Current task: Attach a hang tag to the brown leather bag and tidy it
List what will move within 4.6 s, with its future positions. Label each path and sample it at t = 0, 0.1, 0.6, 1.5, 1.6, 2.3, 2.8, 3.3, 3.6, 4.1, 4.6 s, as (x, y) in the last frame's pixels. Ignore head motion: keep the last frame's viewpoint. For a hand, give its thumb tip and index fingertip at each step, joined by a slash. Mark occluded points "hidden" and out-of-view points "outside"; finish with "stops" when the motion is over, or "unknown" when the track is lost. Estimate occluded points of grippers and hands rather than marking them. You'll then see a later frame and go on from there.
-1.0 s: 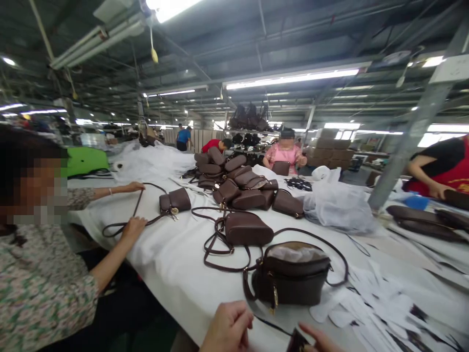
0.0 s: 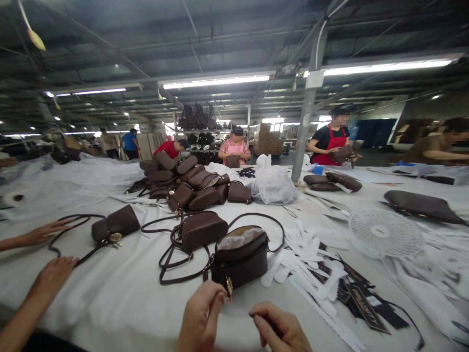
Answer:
brown leather bag with gold charm: (240, 258) (240, 258) (240, 258) (243, 263) (246, 266) (247, 261) (245, 263) (246, 263) (246, 264) (247, 264) (241, 268)
black hang tag: hidden (285, 345) (292, 346) (223, 271) (228, 275) (227, 271) (222, 271) (225, 272) (233, 259) (236, 262) (231, 273)
left hand: (222, 292)/(226, 301) (219, 274)/(221, 268) (213, 272)/(216, 270) (204, 261)/(211, 259) (204, 261)/(209, 260) (215, 264)/(215, 251) (211, 248)/(215, 254) (212, 248)/(215, 254) (216, 253)/(219, 256) (220, 258)/(221, 257) (200, 266)/(201, 270)
right hand: (258, 312)/(251, 318) (264, 307)/(258, 314) (267, 299)/(263, 306) (215, 246)/(214, 252) (214, 246)/(215, 252) (213, 247)/(216, 251) (216, 244)/(219, 247) (216, 247)/(217, 248) (217, 246)/(218, 246) (221, 249)/(214, 247) (215, 260)/(208, 258)

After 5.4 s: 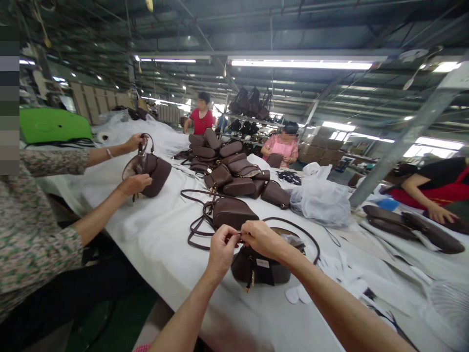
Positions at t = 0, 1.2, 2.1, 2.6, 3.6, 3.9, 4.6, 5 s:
brown leather bag with gold charm: (264, 262) (265, 266) (264, 263) (264, 265) (271, 260) (258, 260) (274, 291) (280, 300)
black hang tag: (260, 264) (233, 236) (221, 249) (231, 233) (220, 245) (181, 245) hidden hidden
left hand: (240, 235)/(238, 238) (237, 242)/(235, 240) (217, 233)/(223, 228) (214, 234)/(220, 233) (215, 244)/(214, 247) (176, 242)/(174, 245) (247, 270)/(250, 268) (220, 235)/(226, 242)
right hand: (245, 235)/(245, 243) (249, 235)/(251, 241) (241, 249)/(221, 232) (231, 232)/(227, 233) (229, 245)/(230, 238) (267, 256)/(263, 236) (285, 287)/(284, 279) (290, 288)/(289, 281)

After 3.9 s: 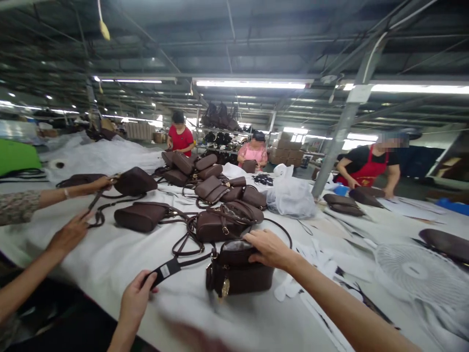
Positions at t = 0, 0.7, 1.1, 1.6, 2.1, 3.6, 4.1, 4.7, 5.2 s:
brown leather bag with gold charm: (243, 268) (259, 295) (267, 303) (268, 301) (281, 290) (250, 264) (247, 262) (250, 270) (241, 259)
black hang tag: (163, 273) hidden hidden hidden (225, 298) hidden hidden hidden hidden
left hand: (157, 270)/(155, 276) (232, 281)/(235, 279) (203, 251)/(210, 257) (214, 292)/(221, 272) (245, 224)/(239, 213) (242, 217)/(239, 211) (191, 190)/(196, 200) (255, 210)/(248, 206) (230, 208)/(224, 215)
right hand: (251, 262)/(245, 243) (269, 289)/(267, 281) (273, 288)/(272, 281) (272, 296)/(270, 277) (272, 249)/(262, 231) (279, 212)/(286, 219) (272, 223)/(272, 230) (244, 204)/(229, 196) (252, 209)/(249, 212)

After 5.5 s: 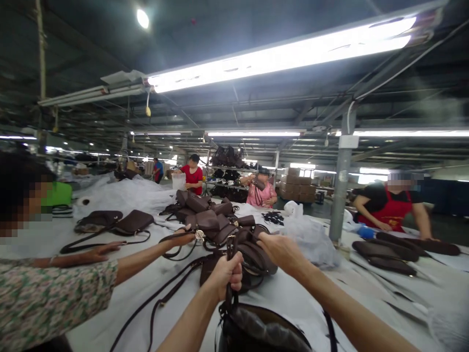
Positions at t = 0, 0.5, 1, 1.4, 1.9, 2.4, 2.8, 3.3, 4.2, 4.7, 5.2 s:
brown leather bag with gold charm: (262, 332) (267, 344) (260, 342) (261, 343) (264, 339) (265, 334) (266, 337) (263, 345) (250, 333) (250, 339) (257, 351)
white paper strip: hidden hidden hidden hidden hidden hidden outside outside (260, 300) (260, 291) (247, 277)
left hand: (240, 248)/(237, 260) (218, 239)/(219, 249) (252, 247)/(251, 262) (263, 273)/(252, 274) (260, 278)/(253, 277) (252, 270)/(242, 271) (251, 270)/(241, 271) (247, 270)/(237, 273) (252, 290)/(261, 265) (260, 292)/(252, 261) (246, 270)/(254, 268)
right hand: (261, 242)/(264, 246) (262, 267)/(264, 276) (259, 249)/(266, 255) (258, 253)/(247, 238) (261, 257)/(254, 247) outside outside (330, 314)/(344, 335) (253, 286)/(254, 290) (252, 269)/(253, 275) (245, 276)/(250, 285)

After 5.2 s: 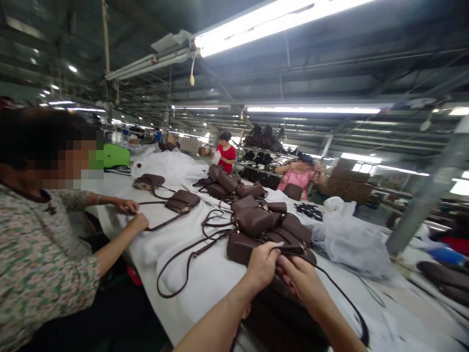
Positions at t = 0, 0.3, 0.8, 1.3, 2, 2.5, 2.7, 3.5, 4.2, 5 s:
brown leather bag with gold charm: (282, 321) (288, 325) (286, 314) (276, 304) (283, 309) (290, 326) (287, 324) (283, 309) (281, 307) (305, 301)
white paper strip: (278, 256) (284, 257) (292, 249) (287, 247) (284, 250) (285, 253) (283, 250) (284, 258) (284, 266) (285, 244)
left hand: (279, 250)/(288, 251) (279, 253)/(287, 256) (282, 257)/(290, 262) (282, 256)/(285, 268) (276, 254)/(283, 265) (280, 249)/(288, 250) (280, 251)/(287, 245) (280, 261)/(287, 256) (278, 261)/(283, 264) (300, 267)/(293, 259)
right hand: (278, 256)/(280, 264) (282, 271)/(278, 255) (288, 251)/(288, 247) (280, 252)/(284, 257) (286, 248)/(286, 254) (284, 254)/(288, 262) (281, 252)/(285, 257) (282, 255)/(283, 252) (285, 255)/(289, 263) (288, 230)/(285, 229)

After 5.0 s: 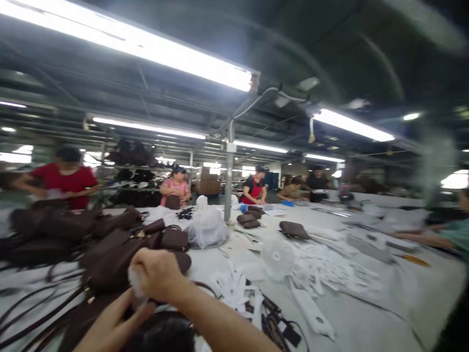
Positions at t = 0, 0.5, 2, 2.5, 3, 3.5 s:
brown leather bag with gold charm: (161, 334) (150, 350) outside outside outside outside
white paper strip: (136, 284) (137, 269) hidden hidden hidden hidden
left hand: (155, 298)/(152, 292) (164, 276)/(162, 282) unknown
right hand: (136, 265)/(135, 265) (132, 284)/(142, 255) (165, 348)/outside unknown

